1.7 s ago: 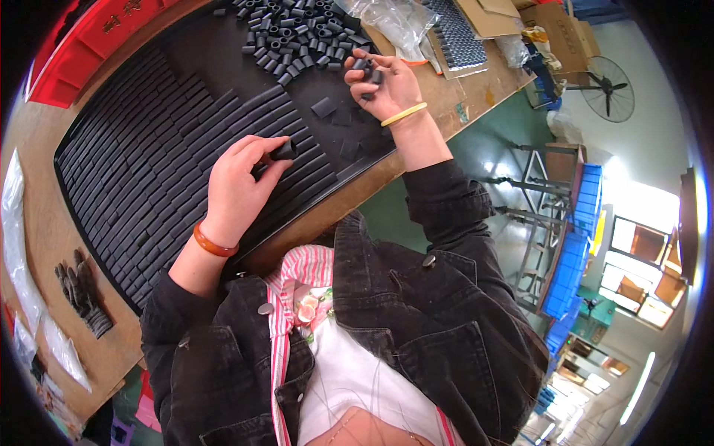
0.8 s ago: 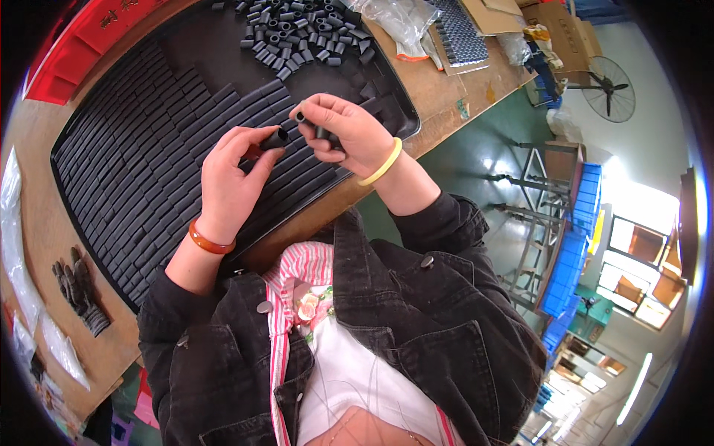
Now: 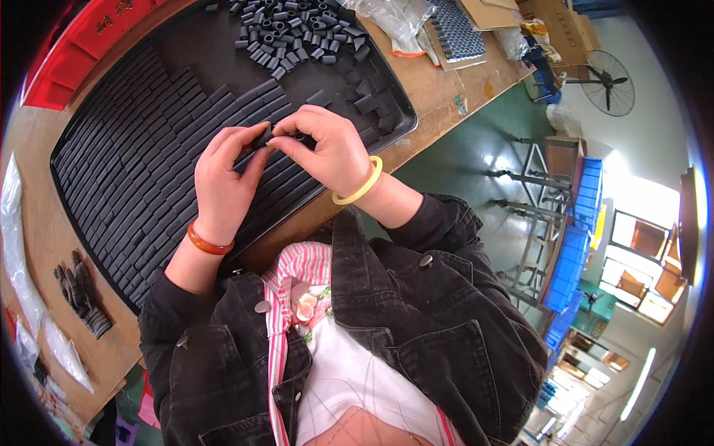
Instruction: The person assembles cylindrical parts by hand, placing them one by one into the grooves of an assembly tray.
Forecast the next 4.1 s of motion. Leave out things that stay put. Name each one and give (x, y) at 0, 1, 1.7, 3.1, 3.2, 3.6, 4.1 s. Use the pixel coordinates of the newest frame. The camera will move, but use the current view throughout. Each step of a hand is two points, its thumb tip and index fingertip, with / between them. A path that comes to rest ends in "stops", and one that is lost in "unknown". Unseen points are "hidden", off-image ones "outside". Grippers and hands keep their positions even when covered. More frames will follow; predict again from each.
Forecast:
handful of short grey tubes: (303, 139) (365, 122) (332, 107) (317, 114) (318, 114) hidden hidden
black sleeve: (319, 100) (319, 100) (311, 107) (280, 136) (279, 136) (273, 126) (280, 126)
left hand: (268, 149)/(265, 127) (177, 84)/(173, 61) (253, 147)/(266, 110) (286, 146)/(275, 135) (284, 145)/(273, 134) (274, 138)/(263, 128) (279, 140)/(272, 125)
right hand: (277, 144)/(280, 132) (354, 109)/(351, 112) (308, 115)/(320, 105) (295, 118)/(298, 115) (296, 115)/(299, 113) (305, 106)/(298, 103) (297, 103)/(304, 98)

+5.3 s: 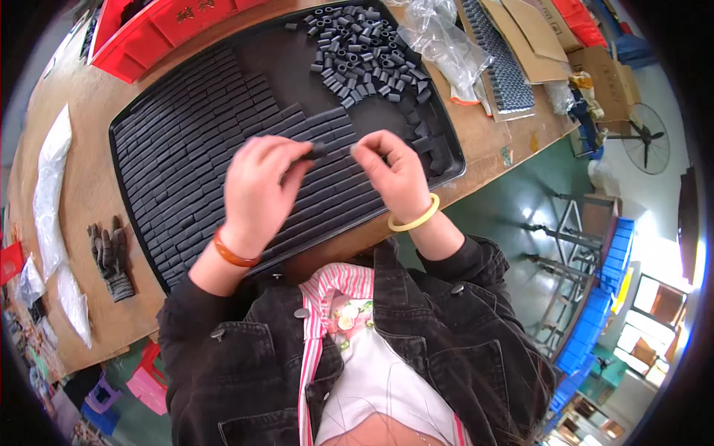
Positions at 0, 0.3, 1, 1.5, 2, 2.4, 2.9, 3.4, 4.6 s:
handful of short grey tubes: (385, 161) (394, 171) (430, 169) (410, 167) (386, 165) (374, 163) stops
black sleeve: (314, 151) (272, 76) hidden hidden hidden hidden hidden hidden hidden
black sleeve: hidden hidden hidden (392, 178) (361, 167) (344, 164) (338, 167) (338, 157) (335, 158)
left hand: (306, 163)/(308, 146) (268, 80)/(266, 72) (230, 74)/(241, 61) (300, 127)/(316, 112) (351, 183)/(362, 155) (333, 172)/(342, 151) (336, 173)/(341, 163) (339, 171)/(343, 144) (336, 170)/(342, 145)
right hand: (354, 154)/(356, 153) (387, 151)/(382, 140) (420, 142)/(412, 144) (395, 180)/(406, 168) (362, 171)/(368, 172) (351, 172)/(354, 163) (347, 170)/(354, 159) stops

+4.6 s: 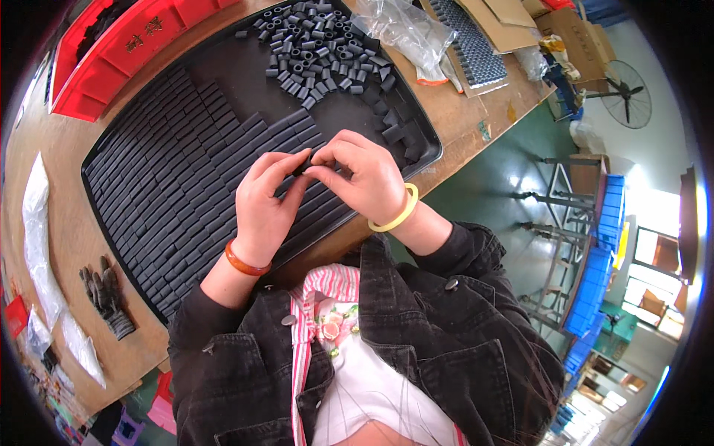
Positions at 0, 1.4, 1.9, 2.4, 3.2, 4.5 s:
black sleeve: hidden hidden (362, 135) (340, 153) (309, 167) (306, 165)
left hand: (306, 176)/(308, 150) (225, 121)/(234, 99) (309, 181)/(322, 165) (313, 183)/(330, 162) (313, 181)/(309, 157) (302, 176)/(304, 158)
right hand: (314, 174)/(322, 162) (391, 146)/(395, 136) (361, 151)/(375, 143) (347, 162)/(356, 154) (345, 159)/(334, 152) (334, 157)/(325, 146)

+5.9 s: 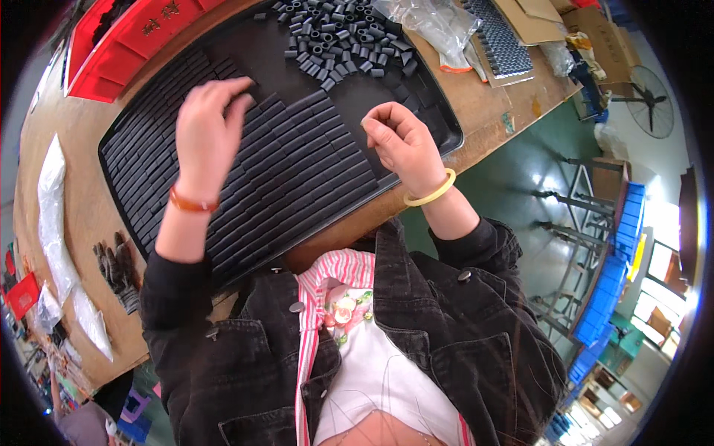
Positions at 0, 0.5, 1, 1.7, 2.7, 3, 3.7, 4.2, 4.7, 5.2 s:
black sleeve: hidden hidden hidden (400, 67) (331, 168) (326, 177) (292, 157) (294, 167) (294, 162) (293, 158)
left hand: (245, 98)/(246, 84) (201, 72)/(211, 55) (193, 81)/(205, 53) (289, 167)/(298, 146) (314, 188)/(325, 161) (317, 189)/(325, 162) (294, 167)/(295, 153) (304, 174)/(302, 155) (302, 171)/(300, 151) (297, 167)/(294, 149)
right hand: (366, 124)/(365, 124) (390, 124)/(385, 127) (400, 67)/(400, 69) (401, 64)/(406, 58) (331, 181)/(332, 173) (331, 184)/(328, 176) (354, 129)/(339, 119) (306, 163)/(316, 144) (309, 169)/(314, 157) (363, 135)/(351, 114)

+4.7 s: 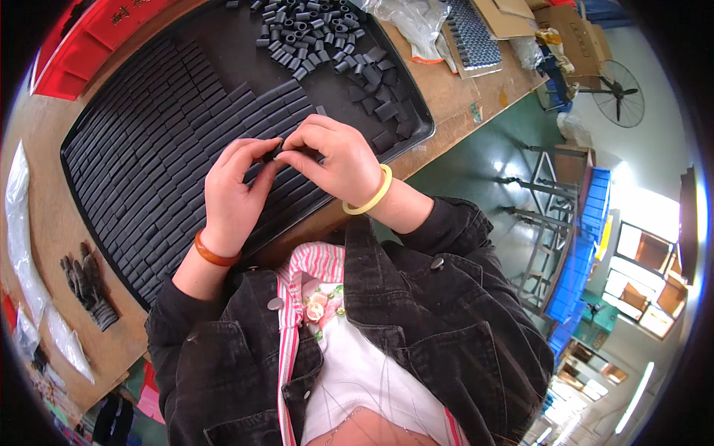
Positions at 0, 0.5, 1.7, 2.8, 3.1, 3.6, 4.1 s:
black sleeve: hidden hidden hidden (360, 145) (303, 156) (296, 166) (312, 160)
left hand: (277, 163)/(276, 141) (272, 158)/(270, 139) (175, 47)/(179, 35) (297, 170)/(313, 140) (289, 167)/(302, 146) unknown
right hand: (286, 159)/(291, 147) (337, 125)/(325, 104) (342, 104)/(341, 110) (334, 162)/(348, 153) (301, 174)/(307, 165) (300, 180)/(303, 154) (303, 175)/(310, 166)

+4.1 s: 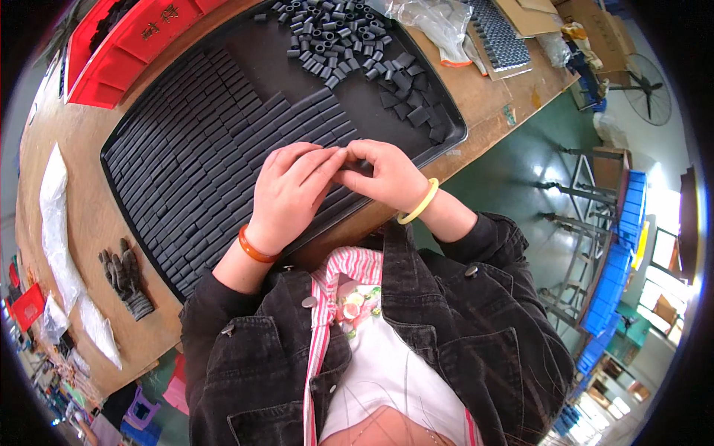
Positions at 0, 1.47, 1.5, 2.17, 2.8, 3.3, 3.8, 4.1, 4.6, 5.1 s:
black sleeve: (347, 165) (306, 159) (306, 157) hidden hidden hidden hidden hidden hidden hidden
black sleeve: hidden hidden hidden hidden hidden (406, 76) (330, 158) (306, 159) stops
short grey tube: hidden hidden hidden hidden hidden hidden hidden (386, 75) (333, 121) (317, 146)
left hand: (325, 178)/(342, 152) (311, 166)/(312, 143) (310, 166)/(311, 143) (209, 49)/(204, 42) (198, 70)/(197, 55) (287, 154)/(297, 134) (315, 173)/(325, 147) (306, 164)/(302, 152) stops
right hand: (339, 180)/(346, 171) (325, 163)/(329, 152) (324, 163)/(330, 151) (371, 144)/(374, 127) (371, 138)/(375, 125) (405, 82)/(413, 77) (335, 167)/(336, 154) (376, 80)/(395, 68) (340, 127)/(336, 109) (322, 153)/(328, 141)

